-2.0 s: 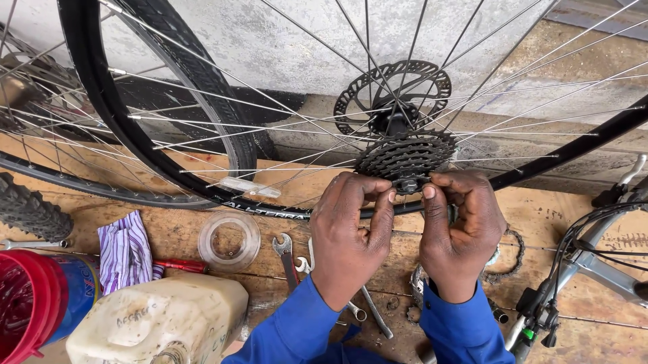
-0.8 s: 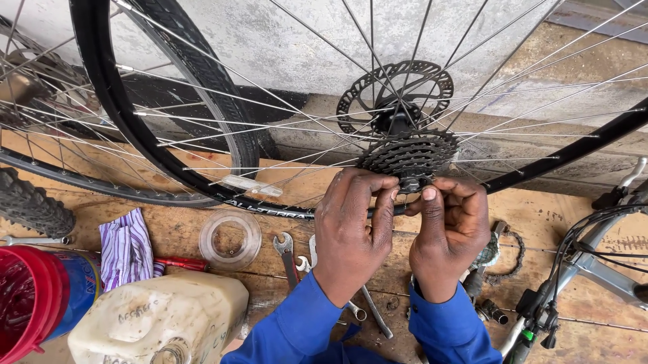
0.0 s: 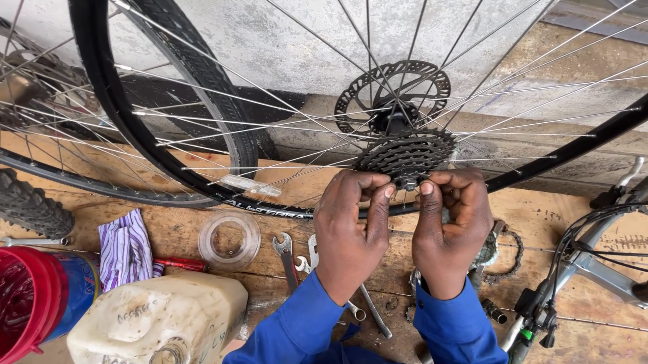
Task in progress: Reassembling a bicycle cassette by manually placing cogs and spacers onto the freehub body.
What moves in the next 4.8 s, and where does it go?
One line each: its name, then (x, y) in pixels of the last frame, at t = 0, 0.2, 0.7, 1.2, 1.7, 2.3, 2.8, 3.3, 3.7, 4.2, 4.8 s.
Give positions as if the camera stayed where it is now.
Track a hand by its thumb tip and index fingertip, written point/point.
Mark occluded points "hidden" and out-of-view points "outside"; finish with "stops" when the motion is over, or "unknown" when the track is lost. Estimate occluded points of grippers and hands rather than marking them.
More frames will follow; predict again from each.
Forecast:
small toothed metal cog: (410, 313) (410, 313) (410, 313) (413, 317) (413, 311) (425, 334) (360, 315) (368, 307) (396, 338) (406, 340) (409, 338)
dirty grey striped rag: (415, 280) (415, 280) (415, 280) (415, 280) (415, 280) (415, 280) (415, 280) (442, 297) (470, 354) (410, 332) (417, 344)
left hand: (387, 186)/(387, 183) (387, 182)/(368, 171) (379, 193)/(358, 171) (367, 270)/(364, 272) (376, 294)/(375, 282) (398, 344)/(400, 342) (360, 316)/(357, 322) (345, 301)/(358, 302) (382, 324)/(393, 332) (399, 336)/(395, 343) (402, 332)/(402, 335)
right hand: (435, 178)/(434, 176) (432, 179)/(445, 172) (448, 192)/(455, 185) (417, 326)/(410, 309) (415, 310)/(414, 307) (457, 328)/(440, 300) (512, 283)/(507, 284) (464, 293)/(461, 288) (472, 344)/(483, 347) (404, 308)/(405, 304) (410, 320)/(414, 313)

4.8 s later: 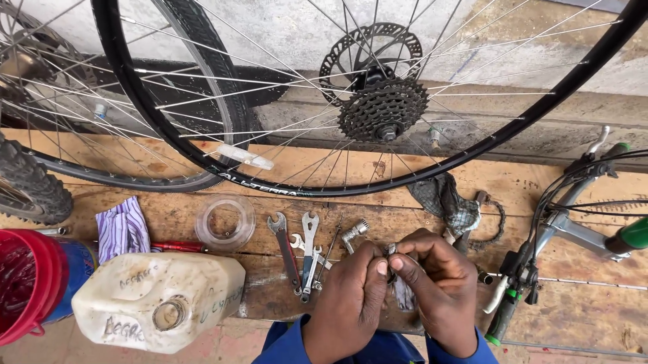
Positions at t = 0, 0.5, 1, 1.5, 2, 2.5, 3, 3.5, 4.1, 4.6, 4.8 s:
small toothed metal cog: (390, 265) (394, 270) (388, 265) (383, 258) (391, 269) (390, 260) (391, 269) (399, 260) (385, 265) (380, 259) (373, 250)
dirty grey striped rag: (402, 283) (414, 281) (400, 290) (403, 271) (406, 273) (394, 275) (399, 280) (414, 265) (392, 270) (383, 280) (382, 279)
left hand: (384, 263)/(386, 270) (390, 264)/(385, 280) (389, 278)/(377, 287) (380, 263)/(384, 263) (390, 268)/(387, 284) (399, 275)/(387, 285) (392, 274)/(380, 292) (400, 276)/(390, 277) (374, 266)/(367, 275) (371, 277)/(374, 267) (371, 264)/(370, 264)
right hand: (394, 261)/(397, 253) (421, 257)/(409, 245) (396, 261)/(391, 254) (415, 255)/(421, 236) (415, 240)/(401, 263) (407, 242)/(405, 270) (391, 259)/(402, 270) (425, 241)/(408, 234) (415, 245)/(373, 232) (400, 235)/(387, 254) (395, 233)/(382, 241)

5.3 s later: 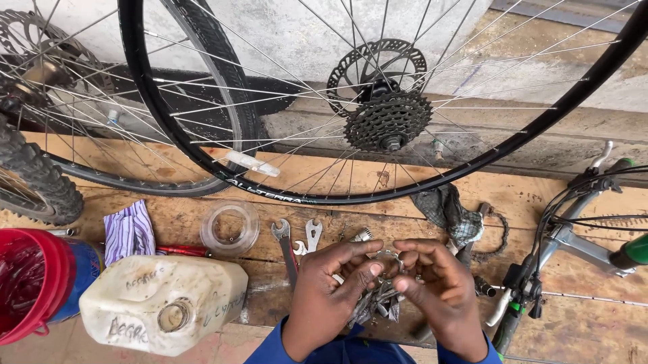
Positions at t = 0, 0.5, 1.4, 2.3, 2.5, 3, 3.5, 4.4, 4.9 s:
small toothed metal cog: (387, 264) (399, 272) (411, 295) (409, 298) (408, 297) (405, 268) (397, 248) (397, 177) (399, 141)
left hand: (379, 270)/(381, 247) (382, 276)/(386, 263) (386, 292)/(385, 299) (388, 299)/(385, 295) (387, 294)/(385, 293) (364, 288)/(381, 272) (391, 263)/(386, 255) (385, 189)/(381, 178) (381, 143)/(382, 138)
right hand: (396, 283)/(399, 245) (398, 287)/(413, 251) (419, 294)/(442, 298) (440, 304)/(440, 293) (439, 304)/(437, 291) (429, 279)/(433, 263) (417, 264)/(414, 251) (410, 177)/(416, 177) (416, 144)/(416, 140)

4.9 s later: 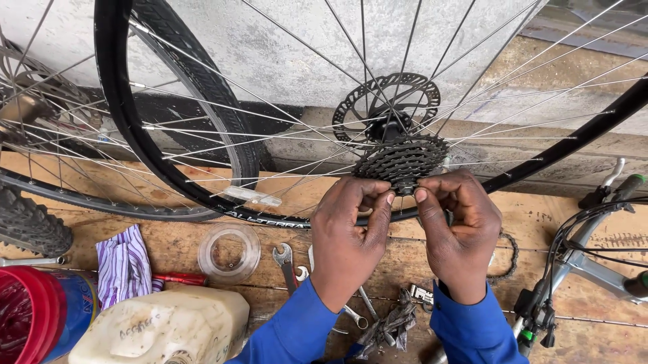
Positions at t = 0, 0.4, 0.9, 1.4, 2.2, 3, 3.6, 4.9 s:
small toothed metal cog: (404, 187) (405, 187) (406, 188) (403, 186) (428, 223) (403, 186) stops
left hand: (385, 193)/(385, 188) (389, 192)/(387, 188) (389, 193)/(389, 190) (387, 195)/(387, 192) (405, 232)/(400, 225) (387, 200)/(381, 193) stops
right hand: (421, 188)/(422, 183) (423, 185)/(425, 183) (429, 184)/(426, 185) (424, 183)/(423, 186) (447, 223)/(462, 226) (421, 188)/(425, 187) stops

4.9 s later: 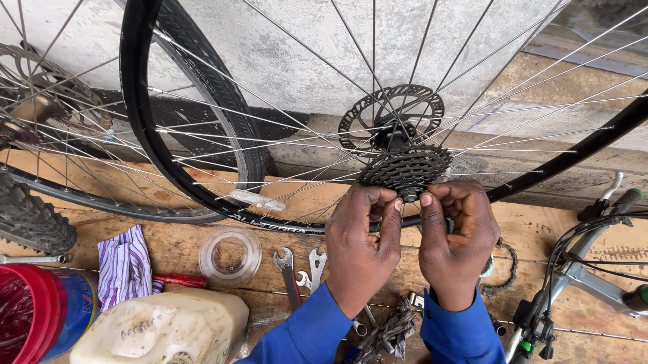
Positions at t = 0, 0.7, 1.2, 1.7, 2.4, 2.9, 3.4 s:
left hand: (396, 207)/(390, 200) (397, 208)/(389, 204) (396, 208)/(390, 204) (394, 207)/(392, 201) (394, 204)/(389, 199) (392, 196)/(395, 197) (406, 241)/(403, 241)
right hand: (426, 195)/(435, 194) (425, 191)/(434, 192) (426, 191)/(431, 191) (426, 192)/(432, 192) (428, 193)/(432, 193) (435, 191)/(431, 197) (455, 240)/(470, 251)

